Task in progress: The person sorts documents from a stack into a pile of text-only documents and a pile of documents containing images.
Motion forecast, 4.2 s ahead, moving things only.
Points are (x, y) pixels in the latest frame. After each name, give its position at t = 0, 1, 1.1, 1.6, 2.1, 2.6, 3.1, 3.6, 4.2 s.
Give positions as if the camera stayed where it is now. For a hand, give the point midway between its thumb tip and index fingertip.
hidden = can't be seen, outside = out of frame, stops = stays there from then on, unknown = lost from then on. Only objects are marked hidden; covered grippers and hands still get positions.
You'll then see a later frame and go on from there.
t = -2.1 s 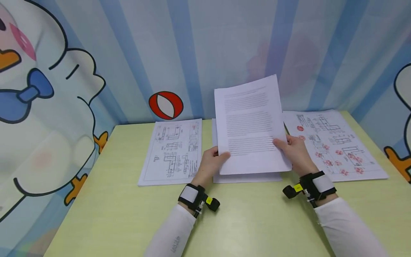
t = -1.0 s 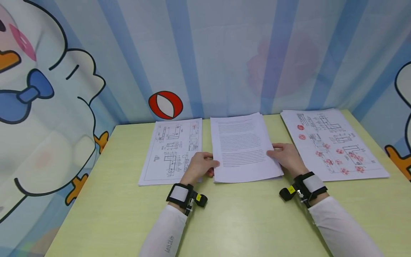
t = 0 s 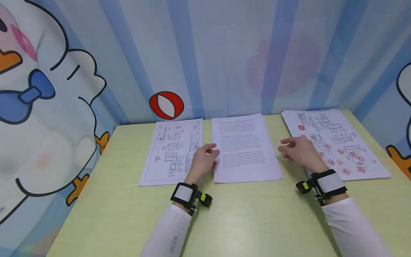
left hand: (217, 147) (277, 147) (282, 149) (295, 156) stops
right hand: (275, 144) (312, 131) (315, 132) (335, 143) (336, 147) (336, 148) (334, 146) (340, 148) (336, 147)

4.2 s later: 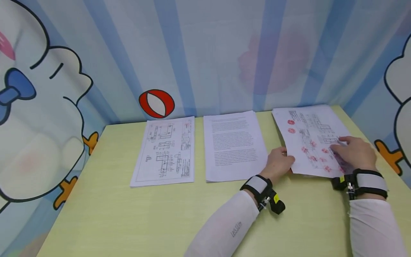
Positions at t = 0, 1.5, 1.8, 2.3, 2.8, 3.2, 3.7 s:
drawing sheet with red stamps: (317, 140) (285, 132) (266, 129) (228, 131) (189, 137) (172, 144) hidden
left hand: (287, 154) (255, 141) (238, 137) (202, 142) (168, 148) (148, 151) unknown
right hand: (326, 143) (297, 127) (280, 128) (244, 131) (209, 141) (195, 149) unknown

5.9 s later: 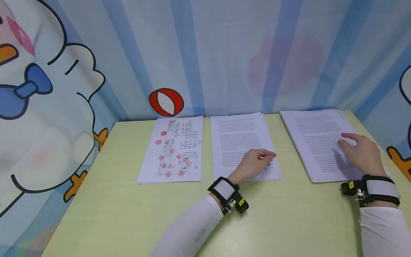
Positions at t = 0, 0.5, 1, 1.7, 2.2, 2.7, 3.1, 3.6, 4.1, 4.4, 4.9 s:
text-only sheet: (330, 143) (330, 143) (325, 144) (313, 138) (286, 123) (261, 124) (247, 135) (245, 146) stops
left hand: (268, 154) (288, 155) (296, 155) (284, 152) (261, 146) (235, 147) (218, 153) (216, 159) (214, 158) (219, 153) (249, 144)
right hand: (330, 137) (337, 145) (335, 145) (316, 142) (304, 129) (277, 134) (266, 142) (265, 146) (267, 144) (275, 137) (301, 127)

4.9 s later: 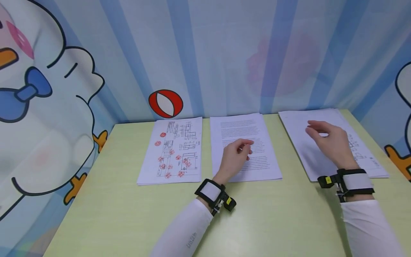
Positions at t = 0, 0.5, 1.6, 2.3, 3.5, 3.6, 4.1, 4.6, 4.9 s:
sheet with small drawing: (329, 143) (329, 143) (329, 143) (324, 141) (314, 140) (312, 138) (292, 127) (257, 118) (230, 119)
left hand: (248, 144) (280, 152) (295, 158) (291, 153) (278, 150) (275, 148) (259, 141) (228, 139) (205, 141)
right hand: (300, 127) (326, 130) (335, 145) (333, 144) (324, 141) (321, 140) (307, 130) (272, 129) (249, 131)

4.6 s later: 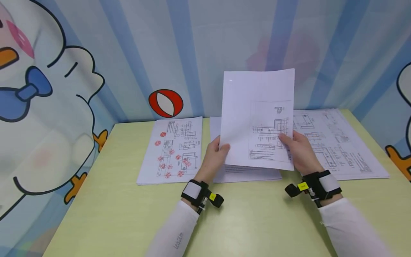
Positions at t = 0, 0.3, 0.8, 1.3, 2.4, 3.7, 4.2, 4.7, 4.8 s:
sheet with small drawing: (258, 119) (232, 119) (192, 131) (174, 145) (175, 149) stops
left hand: (228, 138) (205, 141) (167, 147) (150, 154) (150, 154) (227, 141) (256, 144) (281, 153) (283, 154)
right hand: (272, 129) (250, 131) (213, 140) (198, 149) (199, 152) (266, 131) (298, 132) (327, 138) (331, 140)

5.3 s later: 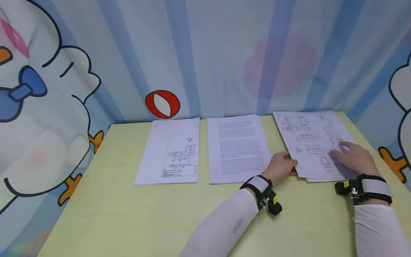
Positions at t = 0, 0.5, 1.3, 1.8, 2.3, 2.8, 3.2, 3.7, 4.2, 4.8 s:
sheet with full-page technical drawing: (319, 143) (311, 142) (288, 127) (267, 116) (230, 118) (194, 125) (177, 138) (171, 149) stops
left hand: (290, 155) (280, 153) (261, 144) (237, 138) (204, 140) (172, 143) (156, 151) (148, 157) (146, 158) (161, 140)
right hand: (326, 145) (319, 144) (306, 133) (281, 132) (248, 135) (214, 141) (197, 150) (192, 154) (193, 154) (214, 142)

